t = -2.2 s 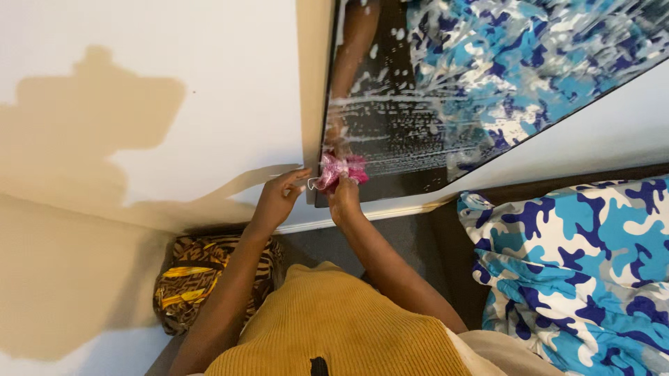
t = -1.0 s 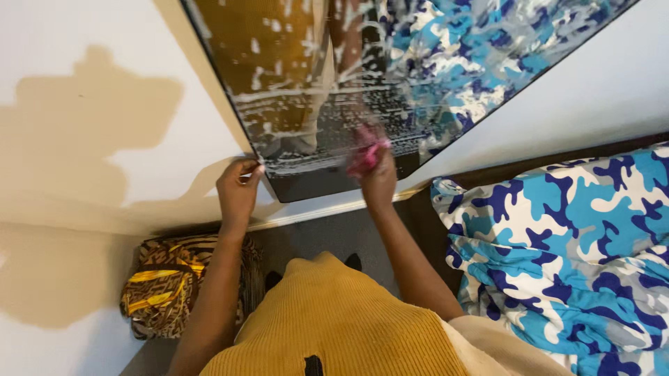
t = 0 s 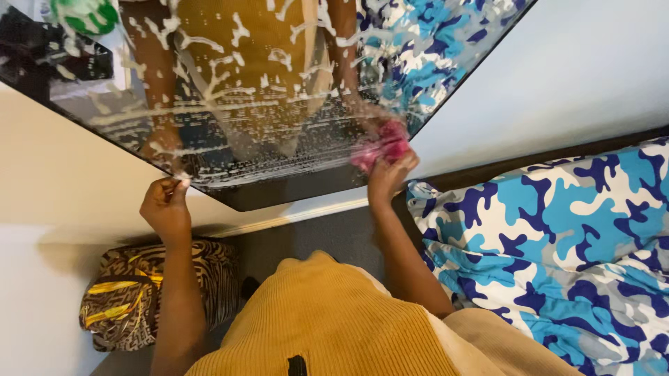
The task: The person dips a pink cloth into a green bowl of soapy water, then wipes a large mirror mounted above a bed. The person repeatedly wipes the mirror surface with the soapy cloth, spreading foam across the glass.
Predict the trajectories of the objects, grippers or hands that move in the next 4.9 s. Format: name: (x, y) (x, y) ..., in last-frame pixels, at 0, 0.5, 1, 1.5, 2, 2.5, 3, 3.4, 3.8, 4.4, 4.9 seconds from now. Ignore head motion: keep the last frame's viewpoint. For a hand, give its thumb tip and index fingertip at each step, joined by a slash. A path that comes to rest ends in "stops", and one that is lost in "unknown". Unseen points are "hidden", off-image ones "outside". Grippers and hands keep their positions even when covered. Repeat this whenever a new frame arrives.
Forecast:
pink mesh cloth: (383, 149) (396, 146) (378, 142) (313, 161) (257, 169) (189, 188) (194, 189) (236, 184) (316, 169) (389, 151) (360, 154)
left hand: (185, 181)/(178, 183) (186, 181)/(177, 183) (187, 180)/(178, 178) (184, 182)/(175, 180) (144, 196)/(146, 197) (117, 204)/(119, 204) (144, 197)/(144, 193) (182, 188)/(177, 182) (191, 181)/(187, 176) stops
right hand: (384, 161)/(402, 149) (398, 152)/(412, 136) (361, 152)/(395, 148) (317, 169)/(336, 161) (260, 176)/(269, 173) (185, 193)/(185, 179) (191, 196)/(187, 193) (232, 196)/(235, 188) (308, 175)/(318, 167) (386, 156)/(399, 148) (360, 157)/(371, 152)

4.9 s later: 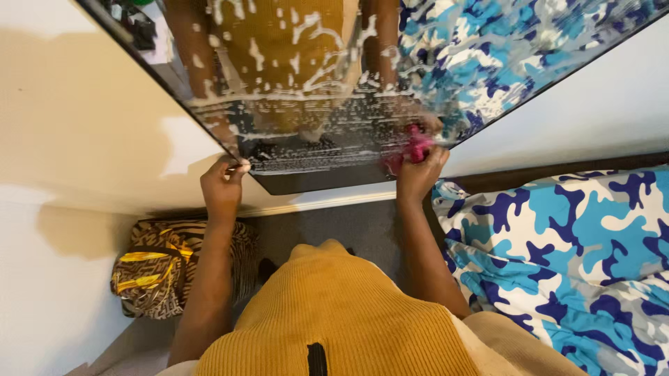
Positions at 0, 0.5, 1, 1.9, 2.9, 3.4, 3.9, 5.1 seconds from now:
pink mesh cloth: (412, 151) (337, 159) (270, 164) (239, 161) (382, 147) (462, 138) (408, 157) (241, 158)
left hand: (247, 166)/(244, 160) (246, 168)/(240, 158) (236, 185)/(234, 167) (213, 186)/(215, 168) (243, 157)/(240, 154) (244, 156)/(239, 157) (243, 161)/(239, 160) (216, 181)/(217, 168)
right hand: (410, 154)/(424, 150) (338, 160)/(349, 152) (275, 166)/(276, 152) (234, 172)/(233, 152) (381, 151)/(392, 133) (453, 146)/(479, 129) (404, 162)/(426, 150) (235, 168)/(235, 153)

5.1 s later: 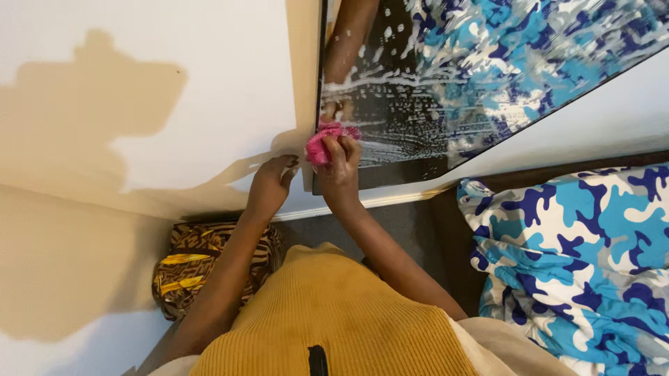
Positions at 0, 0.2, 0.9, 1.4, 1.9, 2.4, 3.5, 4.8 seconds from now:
pink mesh cloth: (326, 145) (323, 146) (367, 156) (449, 144) (510, 133) (472, 150) (378, 144) (436, 149)
left hand: (293, 170)/(294, 158) (279, 172)/(283, 160) (322, 159)/(310, 151) (328, 152)/(321, 148) (326, 150)/(320, 147) (325, 152)/(317, 149) (313, 171)/(310, 156) (322, 161)/(309, 159)
right hand: (316, 156)/(325, 139) (311, 161)/(320, 140) (371, 166)/(365, 151) (440, 149)/(456, 133) (501, 134)/(528, 122) (465, 151)/(490, 143) (371, 152)/(389, 138) (435, 152)/(443, 144)

